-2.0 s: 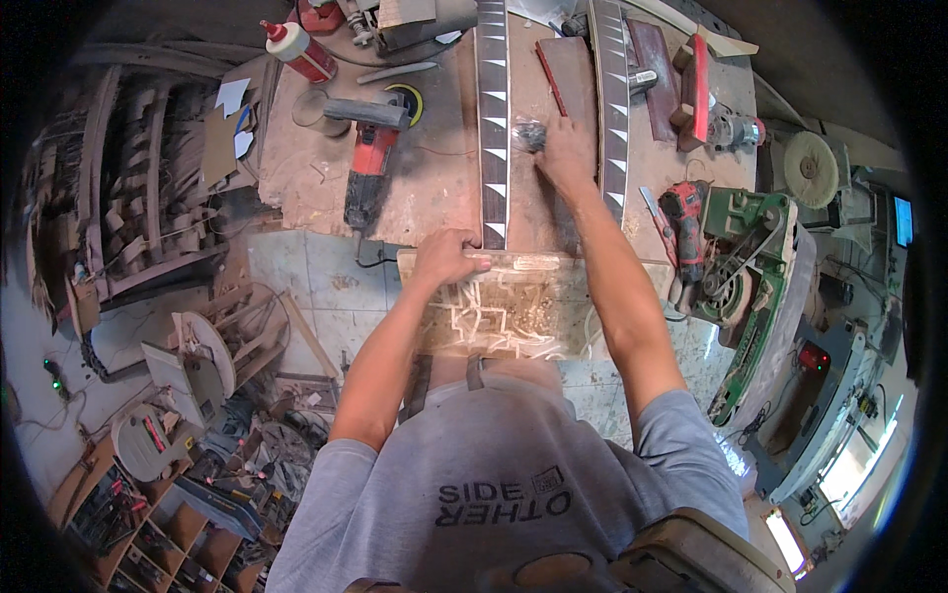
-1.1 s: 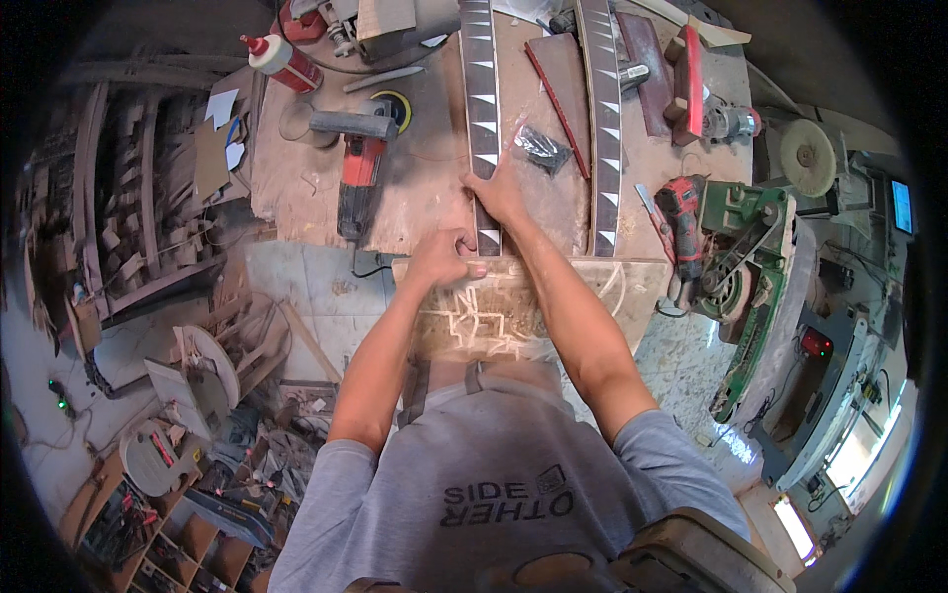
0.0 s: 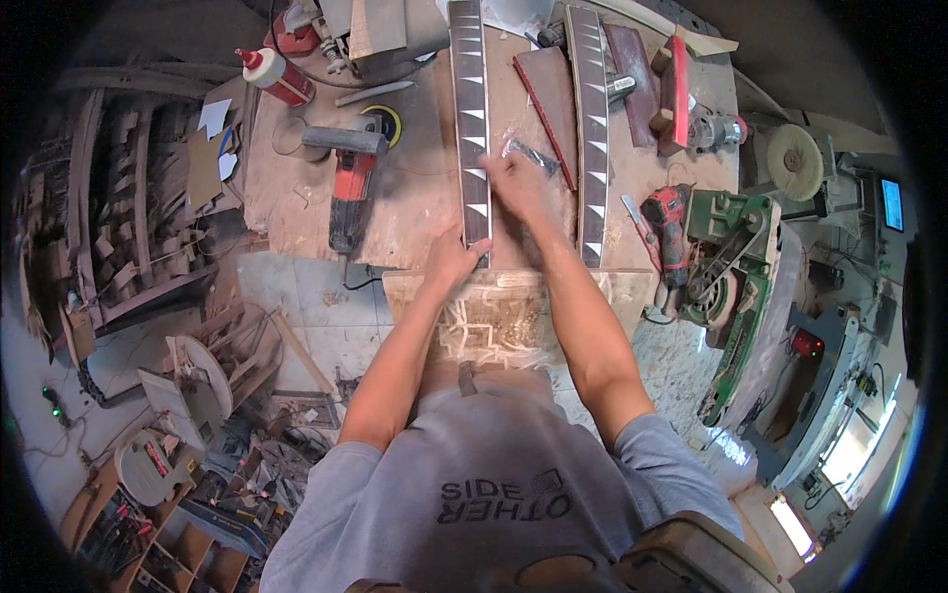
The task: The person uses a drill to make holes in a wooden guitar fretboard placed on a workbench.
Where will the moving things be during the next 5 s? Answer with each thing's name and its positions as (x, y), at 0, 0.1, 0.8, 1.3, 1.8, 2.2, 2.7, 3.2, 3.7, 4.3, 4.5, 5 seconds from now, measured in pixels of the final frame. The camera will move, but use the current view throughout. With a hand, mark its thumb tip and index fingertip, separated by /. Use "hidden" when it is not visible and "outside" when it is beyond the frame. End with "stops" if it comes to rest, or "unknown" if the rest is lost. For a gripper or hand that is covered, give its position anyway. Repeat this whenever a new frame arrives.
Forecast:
small plastic bag of screws: (535, 157) (524, 154) (538, 186) stops
guitar fretboard with triangle inlays: (471, 126) (478, 120) (478, 124) (479, 130) (480, 134) stops
left hand: (491, 244)/(474, 230) (492, 243)/(476, 229) (488, 242)/(474, 228) (494, 239)/(479, 227) (488, 244)/(476, 229) (479, 257)/(473, 236) (467, 278)/(475, 231) (474, 283)/(479, 220) (473, 280)/(471, 232) (469, 282)/(466, 221) (465, 288)/(470, 240) (465, 299)/(471, 287)
right hand: (486, 171)/(509, 158) (521, 154)/(538, 141) (539, 157)/(539, 151) (535, 164)/(554, 165) (541, 167)/(556, 164) (540, 196)/(542, 188) (485, 306)/(485, 298) (480, 305)/(483, 299) (480, 304)/(483, 297) (480, 306)/(482, 302) (475, 308)/(481, 304) (472, 304)/(477, 304)

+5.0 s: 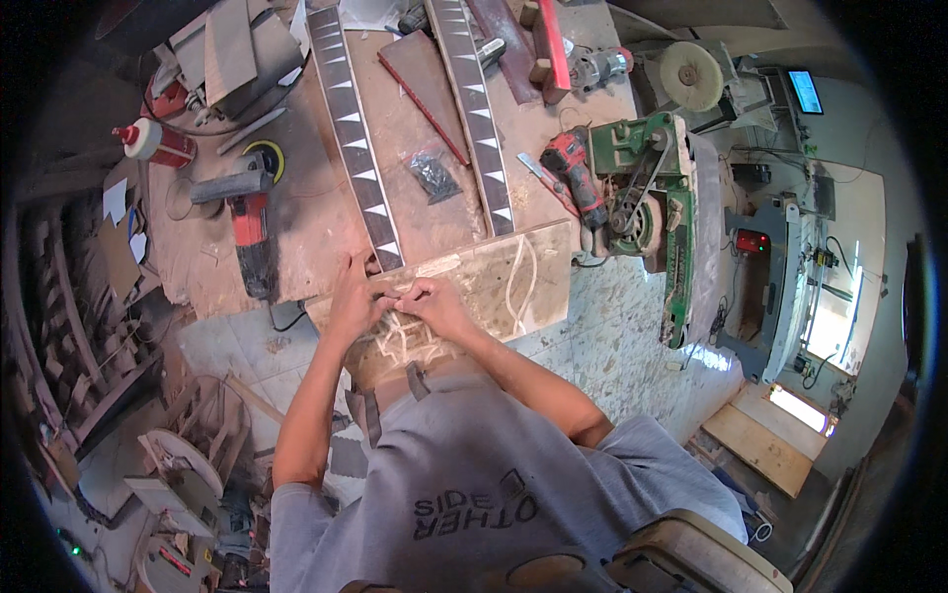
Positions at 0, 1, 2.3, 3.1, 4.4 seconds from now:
red cordless drill: (572, 163) (581, 150) (445, 334) (438, 334) (434, 336)
right hand: (399, 307)/(405, 306) (577, 177)/(596, 164) (468, 364)/(466, 337) (464, 369)/(455, 320) (461, 365)/(448, 318)

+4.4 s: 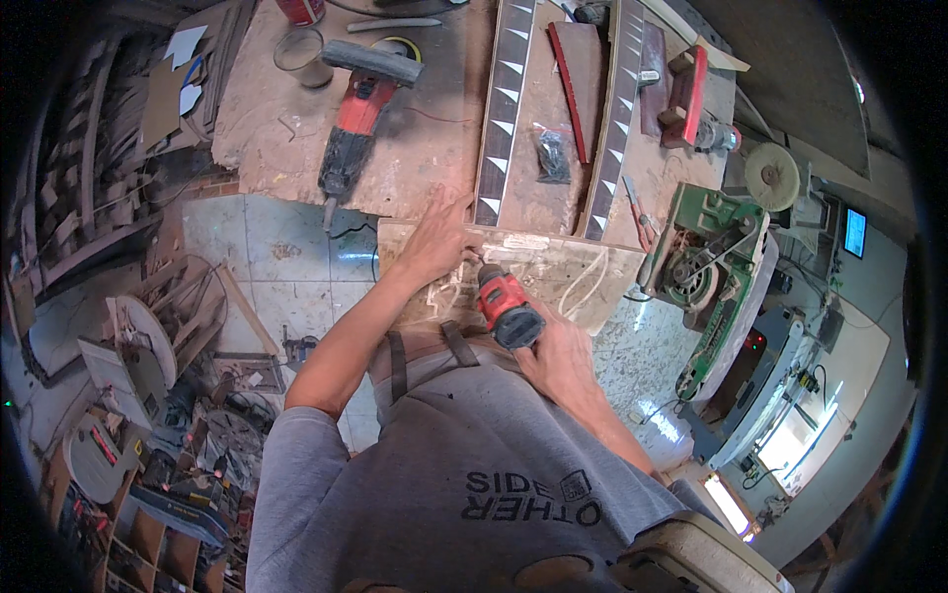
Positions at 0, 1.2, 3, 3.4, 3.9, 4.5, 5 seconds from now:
red cordless drill: (507, 307) (505, 313) (501, 315) (490, 321) (478, 321) (480, 317) (490, 310)
left hand: (473, 258)/(478, 244) (454, 236)/(460, 216) (496, 189)/(480, 201) (491, 191)/(476, 199) (508, 122)/(510, 145) stops
right hand: (523, 345)/(527, 296) (527, 347)/(528, 304) (535, 323)/(536, 305) (530, 326)/(531, 308) (513, 330)/(515, 320) (503, 340)/(512, 324) (495, 338)/(510, 324)

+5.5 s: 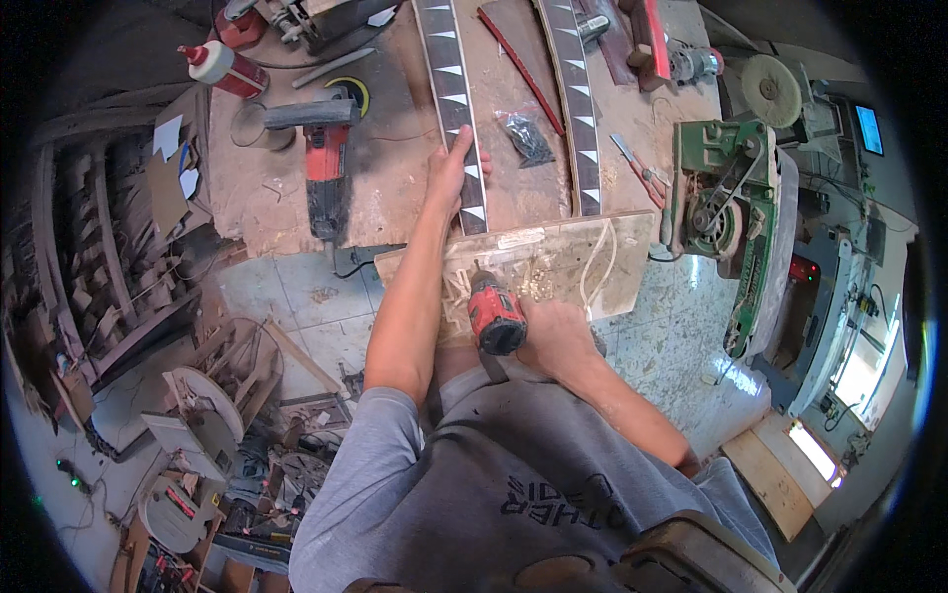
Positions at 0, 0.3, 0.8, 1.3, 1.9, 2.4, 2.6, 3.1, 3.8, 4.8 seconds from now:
red cordless drill: (496, 316) (543, 305) (608, 286) (599, 297) (567, 302) (591, 306) (586, 304) (582, 301) (518, 307) (511, 307)
guitar fretboard with triangle inlays: (579, 89) (579, 89) (580, 99) (572, 101) (578, 110) (585, 108) stops
left hand: (465, 126)/(476, 147) (463, 130)/(475, 150) (453, 130)/(472, 151) (442, 137)/(463, 155) (470, 204)/(459, 182) (477, 258)/(456, 210) (466, 274)/(444, 238) (464, 275)/(452, 251) (469, 268)/(459, 239) (474, 269)/(463, 243)
right hand: (519, 340)/(529, 320) (559, 334)/(560, 311) (595, 326)/(599, 301) (589, 335)/(589, 310) (567, 340)/(564, 311) (584, 344)/(583, 312) (584, 344)/(579, 316) (576, 339)/(573, 312) (506, 339)/(518, 331) (494, 329)/(509, 325)

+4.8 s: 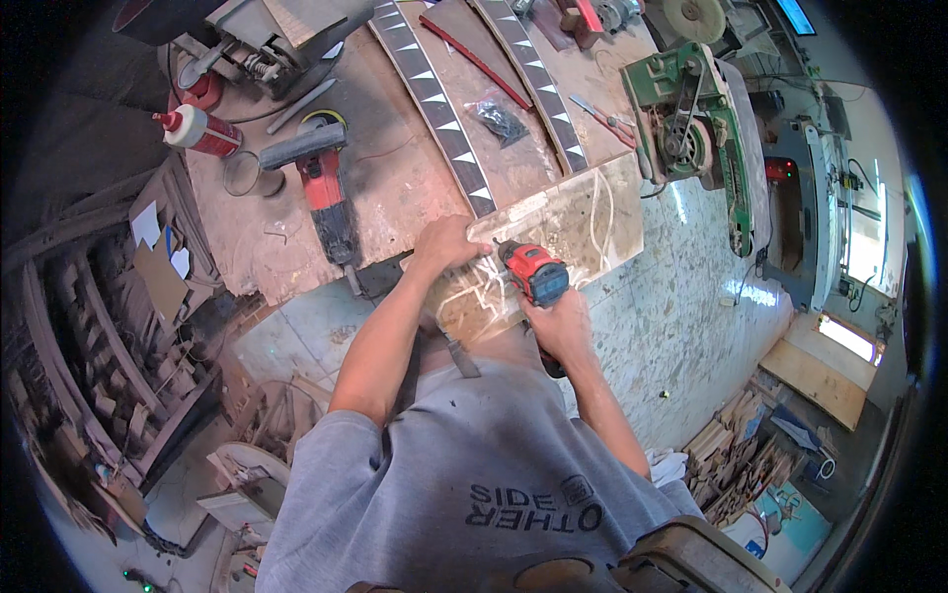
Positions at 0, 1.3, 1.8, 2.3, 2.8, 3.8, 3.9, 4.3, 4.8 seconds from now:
red cordless drill: (535, 273) (536, 280) (532, 282) (529, 287) (528, 296) (527, 298) (527, 298) (522, 301) (527, 288)
left hand: (487, 252)/(469, 234) (489, 254)/(468, 238) (486, 256)/(465, 241) (486, 258)/(461, 243) (487, 262)/(461, 248) (487, 263)/(459, 253) (487, 262)/(460, 252) (487, 262)/(461, 253) (483, 256)/(463, 241)
right hand: (526, 297)/(538, 291) (519, 301)/(535, 295) (524, 306)/(540, 281) (522, 307)/(537, 309) (528, 313)/(537, 303) (525, 318)/(532, 290) (524, 319)/(533, 292) (522, 330)/(542, 302) (540, 303)/(547, 281)

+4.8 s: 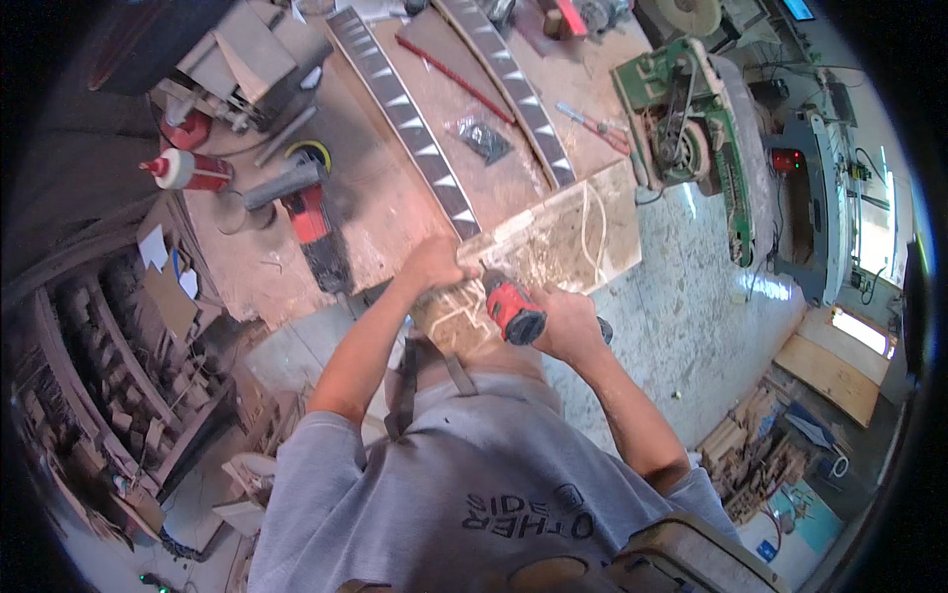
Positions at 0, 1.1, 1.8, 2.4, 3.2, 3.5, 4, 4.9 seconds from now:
red cordless drill: (514, 311) (592, 305) (588, 312) (588, 318) (573, 325) (577, 320) (578, 320) (571, 329)
left hand: (473, 277)/(454, 262) (451, 122)/(441, 122) (462, 123)/(450, 129) (454, 127)/(442, 127) (451, 124)/(438, 127) (455, 122)/(439, 124) (437, 130)/(433, 129) (429, 113)/(425, 107)
right hand: (527, 326)/(534, 303) (576, 331)/(578, 313) (568, 339)/(570, 320) (567, 343)/(568, 325) (558, 350)/(561, 336) (562, 346)/(563, 331) (563, 345)/(565, 327) (556, 354)/(560, 339)

